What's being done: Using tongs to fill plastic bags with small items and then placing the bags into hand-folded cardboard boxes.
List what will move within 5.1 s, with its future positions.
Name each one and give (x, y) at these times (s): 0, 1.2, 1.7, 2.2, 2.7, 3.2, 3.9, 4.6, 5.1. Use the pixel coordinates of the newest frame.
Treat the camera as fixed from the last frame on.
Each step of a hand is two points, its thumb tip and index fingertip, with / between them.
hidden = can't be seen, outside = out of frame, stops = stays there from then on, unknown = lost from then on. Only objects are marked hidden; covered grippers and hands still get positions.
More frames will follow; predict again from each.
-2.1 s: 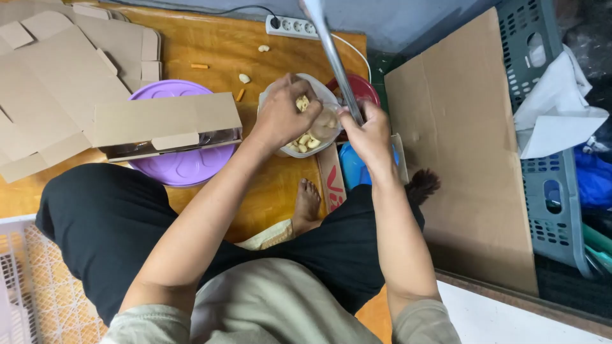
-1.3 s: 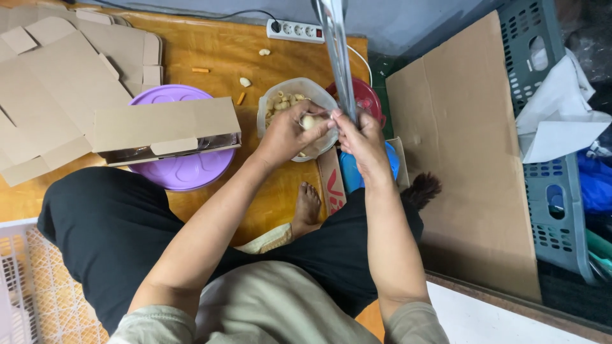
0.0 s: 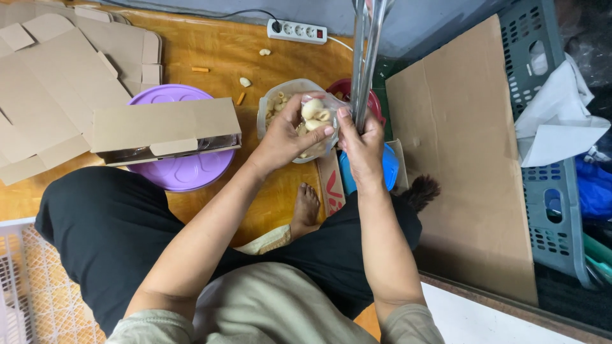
metal tongs: (365, 55) (383, 57) (385, 53) (396, 57) (311, 44) (188, 57) (188, 45) (188, 47) (191, 57)
small clear bag of pale snacks: (317, 117) (314, 119) (311, 131) (233, 139) (112, 181) (200, 187) (150, 133) (171, 131) hidden
folded brown cardboard box: (167, 132) (167, 132) (167, 132) (167, 132) (167, 132) (151, 130) (157, 130) (162, 126) (164, 126)
left hand: (333, 132)/(324, 92) (305, 94)/(305, 90) (300, 98)/(300, 99) (221, 113)/(219, 113) (41, 170)/(51, 172) (157, 187)/(165, 185) (143, 149)/(116, 135) (178, 155)/(164, 135) (180, 154)/(179, 131)
right hand: (341, 109)/(342, 119) (349, 105)/(348, 108) (350, 105)/(346, 115) (356, 105)/(358, 118) (288, 123)/(305, 124) (222, 113)/(228, 105) (222, 104)/(229, 98) (223, 108)/(230, 101) (224, 114)/(232, 104)

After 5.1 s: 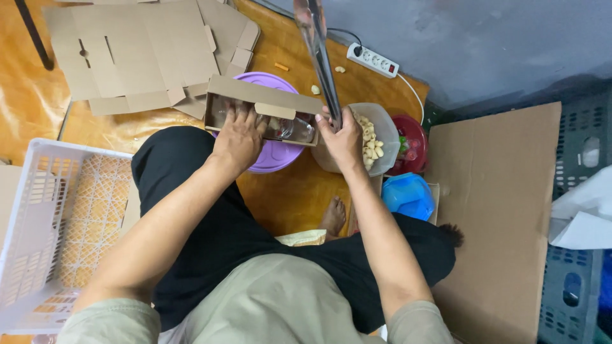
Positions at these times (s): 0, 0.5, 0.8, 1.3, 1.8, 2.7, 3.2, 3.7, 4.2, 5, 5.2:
metal tongs: (322, 62) (303, 83) (359, 94) (370, 130) (368, 139) stops
left hand: (262, 139)/(266, 118) (267, 152)/(266, 113) (263, 142)/(268, 111) (263, 142)/(267, 111) (258, 118)/(248, 94) (220, 94)/(216, 86) (222, 105)/(213, 92) (226, 106)/(215, 91) (227, 107)/(214, 93) (271, 147)/(292, 100) (277, 134)/(294, 98)
right hand: (318, 117)/(327, 110) (308, 138)/(323, 131) (342, 137)/(352, 146) (356, 160)/(370, 162) (324, 137)/(332, 117) (322, 124)/(327, 114) (284, 140)/(295, 116) (279, 138)/(287, 124) (272, 139)/(278, 128) (283, 144)/(276, 131) (286, 150)/(278, 131)

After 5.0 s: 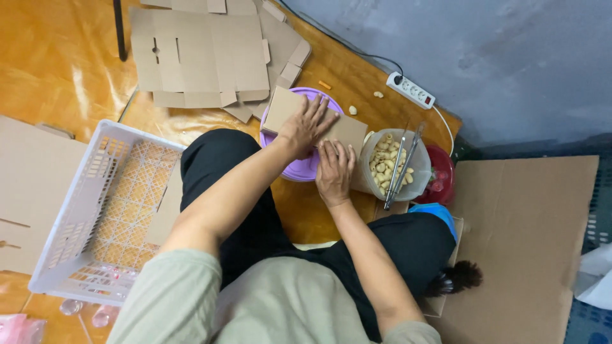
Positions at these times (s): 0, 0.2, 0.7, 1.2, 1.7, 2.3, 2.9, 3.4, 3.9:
folded brown cardboard box: (316, 122) (315, 124) (181, 82) (126, 228) (158, 204) (168, 198) (175, 201) (169, 201) hidden
left hand: (308, 158)/(336, 117) (315, 146)/(336, 115) (201, 93)/(202, 44) (163, 236)/(117, 213) (191, 212)/(152, 190) (193, 202)/(164, 182) (194, 206)/(165, 188) (158, 121)/(158, 135) (188, 102)/(191, 110)
right hand: (324, 157)/(320, 144) (325, 162)/(321, 144) (359, 163)/(364, 146) (330, 169)/(329, 156) (318, 172)/(315, 162) (312, 174)/(310, 163) (315, 184)/(313, 173) (448, 217)/(453, 199) (511, 305)/(504, 302)

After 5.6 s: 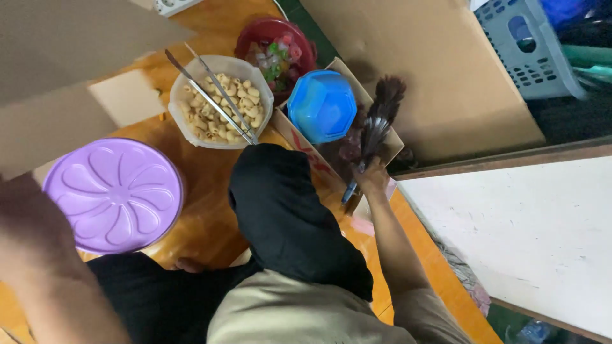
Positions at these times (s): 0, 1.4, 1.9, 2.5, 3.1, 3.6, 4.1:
brown cardboard box blank: (62, 81) (353, 96) (352, 100) (403, 104) (443, 80) (345, 114) (355, 64)
dark feather duster: (377, 129) (397, 113) (406, 101) (529, 79) (562, 64) (408, 104) (403, 122)
left hand: (4, 159)/(1, 141) (323, 105)/(317, 101) (323, 108)/(315, 106) (355, 75)/(314, 36) (384, 91)/(366, 96) (333, 101)/(324, 88) (342, 63)/(338, 54)
right hand: (351, 164)/(372, 162) (396, 165)/(400, 167) (384, 176)/(400, 154) (453, 131)/(460, 135) (514, 137)/(512, 126) (393, 175)/(384, 179) (377, 172)/(373, 180)

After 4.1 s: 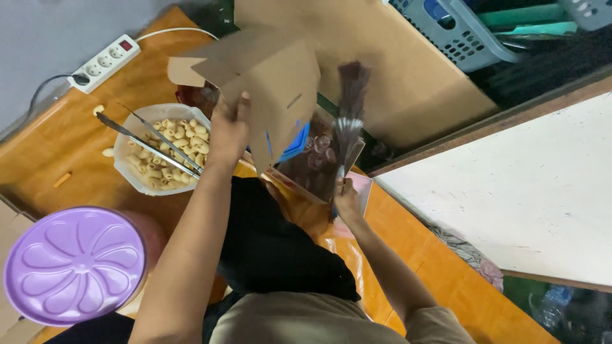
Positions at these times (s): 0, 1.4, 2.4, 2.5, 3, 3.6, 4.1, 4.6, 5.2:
brown cardboard box blank: (263, 88) (84, 255) (86, 291) (86, 290) (122, 303) (147, 296) outside outside outside
dark feather duster: (349, 124) (296, 140) stops
left hand: (244, 92)/(245, 82) outside outside outside outside (44, 293)/(13, 274) outside (21, 325)/(34, 277) outside
right hand: (338, 178)/(339, 185) (166, 160)/(145, 159) (65, 173)/(72, 191) (66, 167)/(86, 168) (109, 172)/(98, 166) (119, 200)/(107, 188) (143, 91)/(140, 81) (75, 192)/(65, 178) (81, 209)/(78, 205)

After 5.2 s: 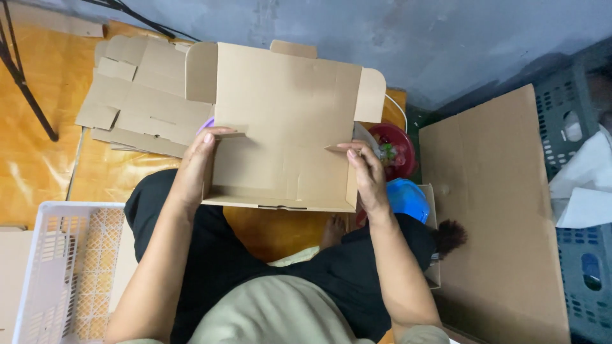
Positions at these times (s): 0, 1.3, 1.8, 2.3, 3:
brown cardboard box blank: (285, 129) (275, 142) (277, 141) (279, 140) (273, 156)
left hand: (209, 135)/(231, 128) (203, 128)/(209, 122) (178, 125)/(210, 122) (210, 122)/(213, 106) (212, 132)/(211, 122)
right hand: (350, 149)/(340, 143) (351, 142)/(347, 127) (352, 141)/(351, 131) (349, 142)/(357, 124) (340, 144)/(342, 139)

